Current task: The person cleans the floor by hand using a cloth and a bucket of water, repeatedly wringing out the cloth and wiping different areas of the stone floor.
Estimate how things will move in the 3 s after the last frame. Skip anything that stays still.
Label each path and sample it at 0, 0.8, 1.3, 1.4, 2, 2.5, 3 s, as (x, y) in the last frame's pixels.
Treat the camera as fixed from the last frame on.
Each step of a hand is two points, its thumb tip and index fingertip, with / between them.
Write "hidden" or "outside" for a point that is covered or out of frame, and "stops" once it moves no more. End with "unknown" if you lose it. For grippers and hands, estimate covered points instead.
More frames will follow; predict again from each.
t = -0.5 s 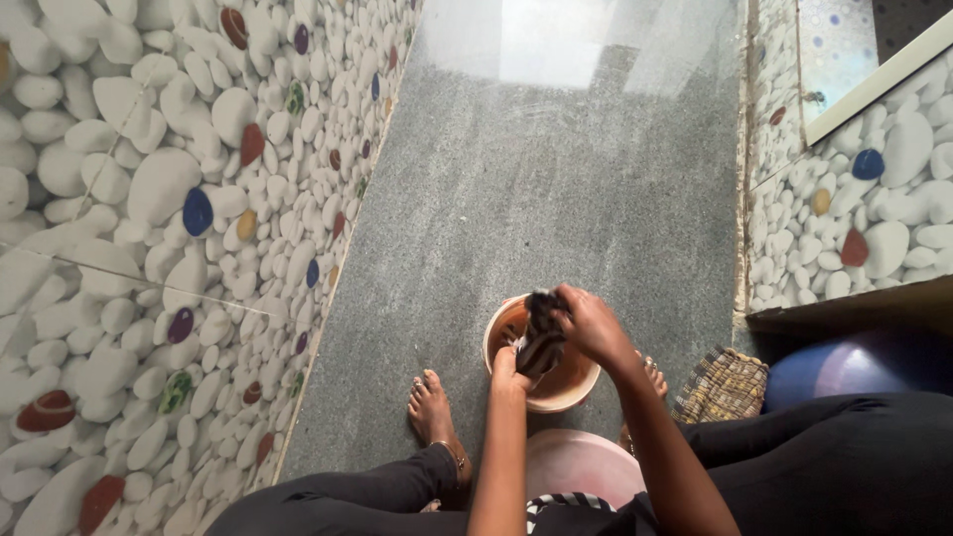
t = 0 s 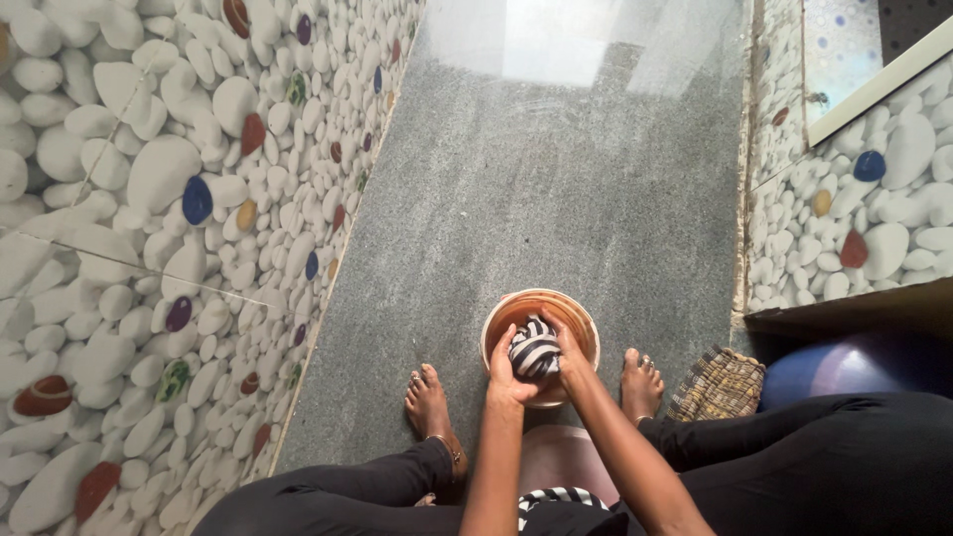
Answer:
left hand: (511, 322)/(535, 325) (543, 340)/(535, 338) (536, 329)/(549, 333) (554, 334)/(562, 340) (557, 351)/(530, 342) (536, 334)/(566, 336) (562, 349)/(567, 351)
right hand: (541, 309)/(528, 320) (521, 311)/(522, 316) (544, 305)/(535, 301) (533, 312)/(531, 305) (526, 318)/(529, 310) (569, 287)/(535, 296) (519, 317)/(522, 314)

